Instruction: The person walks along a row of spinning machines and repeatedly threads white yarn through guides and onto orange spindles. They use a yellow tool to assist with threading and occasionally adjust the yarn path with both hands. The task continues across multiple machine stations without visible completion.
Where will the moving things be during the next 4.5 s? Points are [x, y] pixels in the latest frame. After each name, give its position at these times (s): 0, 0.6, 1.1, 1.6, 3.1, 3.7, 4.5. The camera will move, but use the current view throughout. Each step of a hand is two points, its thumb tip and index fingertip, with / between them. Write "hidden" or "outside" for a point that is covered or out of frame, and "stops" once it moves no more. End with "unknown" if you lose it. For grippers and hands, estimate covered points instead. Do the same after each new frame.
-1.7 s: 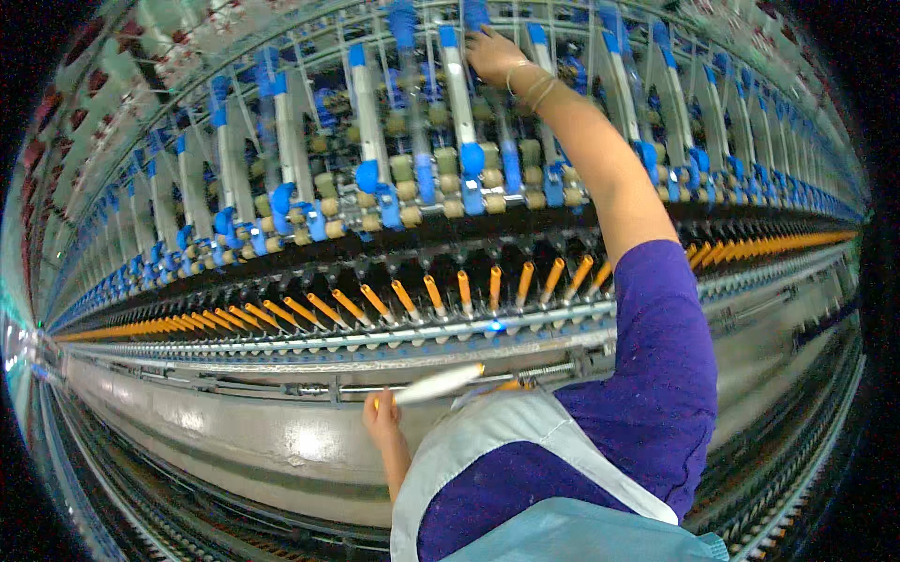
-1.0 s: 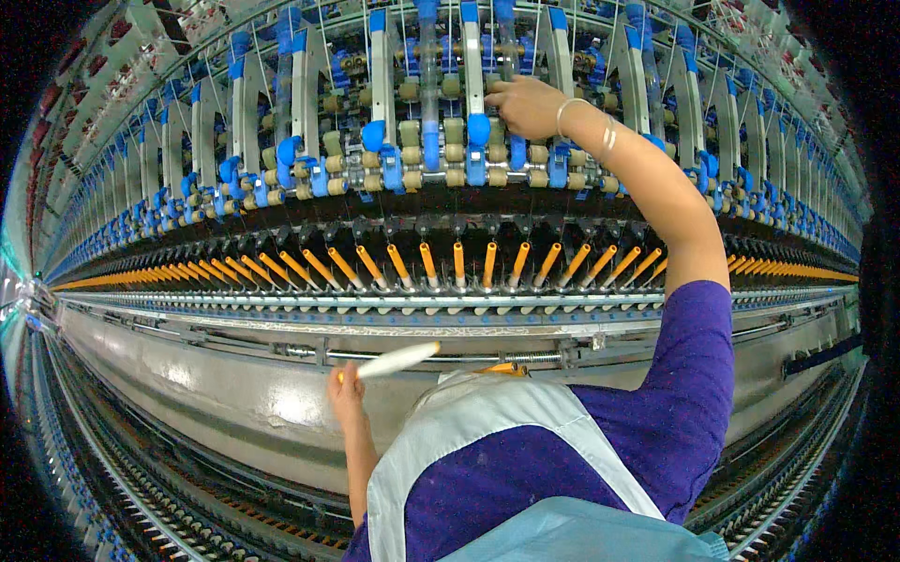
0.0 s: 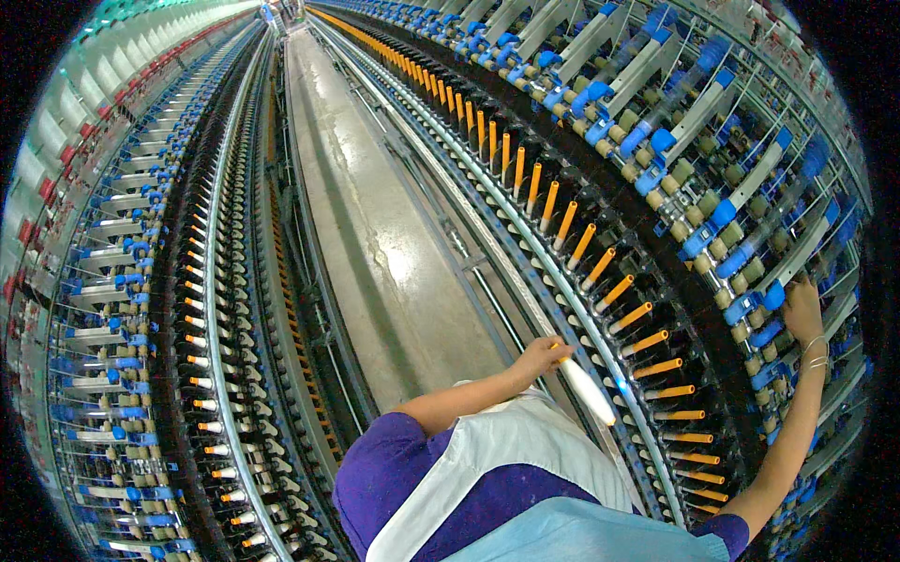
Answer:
white yarn cop on orange tube: [586, 389] [592, 395] [593, 397] [591, 401] [582, 406] [576, 415] [575, 422]
left hand: [573, 346]/[566, 358] [586, 354]/[576, 364] [590, 361]/[581, 365] [586, 361]/[580, 365] [581, 360]/[574, 362] [583, 369]/[576, 368] [586, 379]/[576, 377]
right hand: [790, 302]/[789, 290] [792, 303]/[796, 295] [824, 327]/[828, 324] [818, 315]/[813, 318] [811, 305]/[804, 314] [813, 306]/[804, 316] [804, 302]/[799, 316]

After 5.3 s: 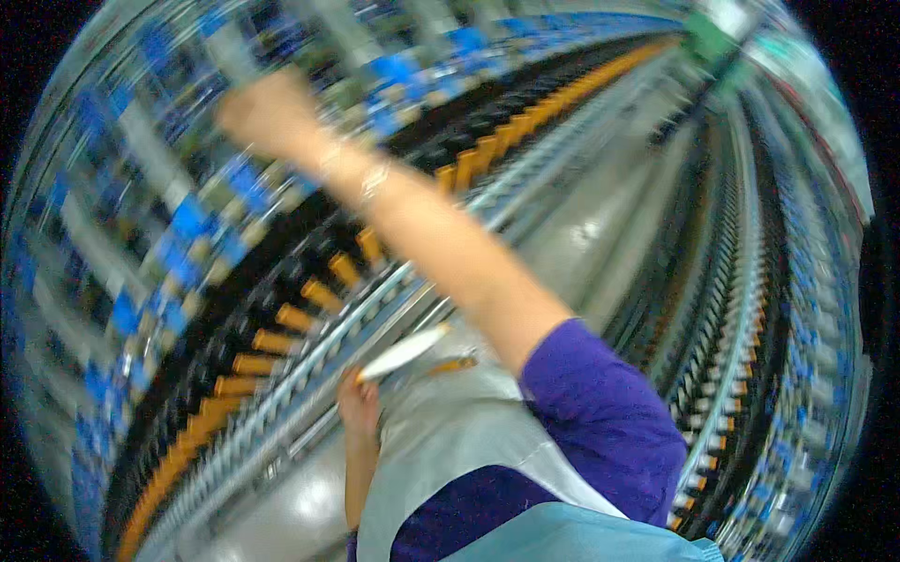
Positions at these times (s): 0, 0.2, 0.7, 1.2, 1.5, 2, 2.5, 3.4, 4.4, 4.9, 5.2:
white yarn cop on orange tube: [402, 353] [398, 355] [389, 359] [405, 365] [439, 348] [581, 321] hidden hidden hidden hidden hidden
left hand: [354, 370]/[354, 379] [352, 374]/[355, 377] [345, 384]/[348, 385] [354, 387]/[361, 383] [386, 362]/[394, 359] [607, 303]/[615, 290] [621, 286]/[621, 287] [819, 178]/[824, 174] [836, 209]/[839, 219] [814, 188]/[819, 197] [812, 176]/[816, 186]
right hand: [227, 120]/[248, 122] [224, 98]/[242, 110] [224, 125]/[239, 124] [212, 192]/[215, 183] [288, 220]/[296, 205] [575, 342]/[571, 336] [638, 276]/[637, 276] [811, 213]/[817, 211] unknown

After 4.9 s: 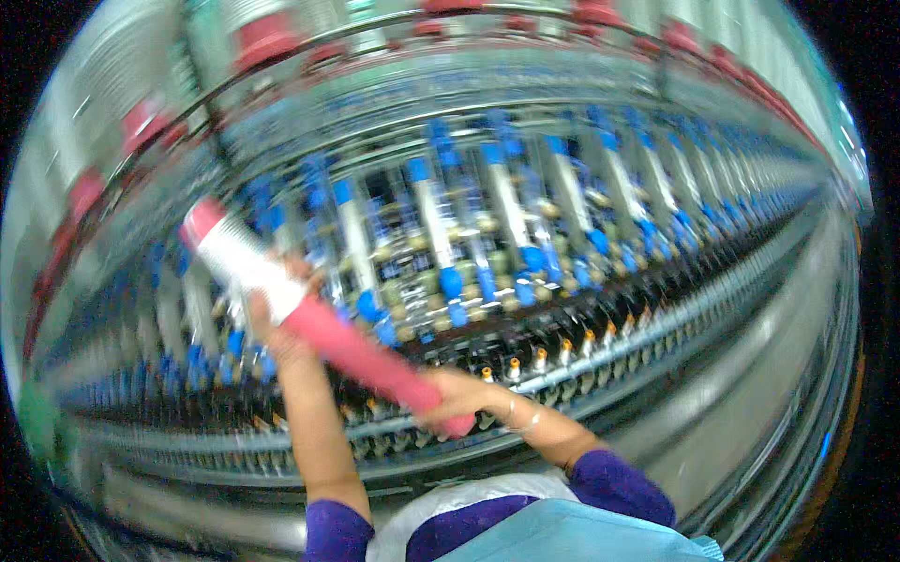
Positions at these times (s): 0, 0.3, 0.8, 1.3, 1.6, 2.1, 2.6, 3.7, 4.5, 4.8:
pink roving tube: [326, 330] [347, 340] [312, 478] [306, 486] [350, 376] [491, 241] stops
wad of leftover white roving: [250, 267] [264, 298] [198, 484] [170, 457] [119, 475] hidden hidden hidden hidden hidden
full white roving bobbin on pink tube: hidden hidden hidden hidden hidden hidden hidden [273, 144] [218, 17] [225, 34]
left hand: [274, 285]/[284, 254] [245, 305]/[253, 273] [172, 486]/[176, 439] [179, 444]/[173, 436] [125, 449]/[123, 449] [377, 530]/[387, 534] [345, 537]/[356, 538] [258, 293]/[229, 277] [260, 301]/[246, 280] [261, 300]/[246, 280]
right hand: [426, 405]/[419, 386] [442, 417]/[431, 387] [407, 525]/[401, 521] [380, 541]/[369, 537] [369, 418]/[357, 381] [377, 287]/[374, 252] unknown

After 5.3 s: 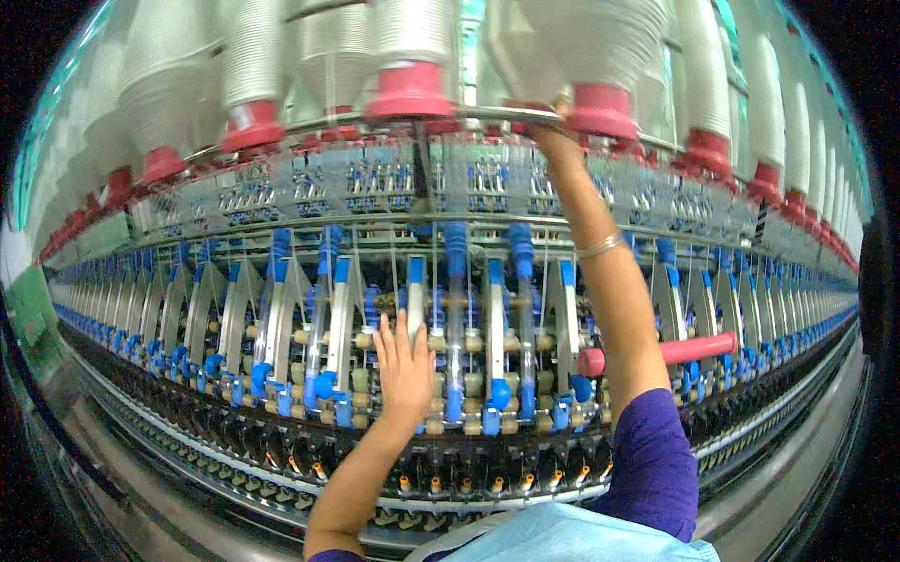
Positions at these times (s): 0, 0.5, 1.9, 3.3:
full white roving bobbin on pink tube: [532, 56] [493, 56] hidden hidden
left hand: [438, 348]/[430, 319] [439, 66]/[430, 44] [499, 268]/[511, 241] [490, 217]/[493, 213]
right hand: [510, 105]/[516, 105] [498, 123]/[528, 109] [540, 94]/[520, 92] [521, 255]/[521, 256]

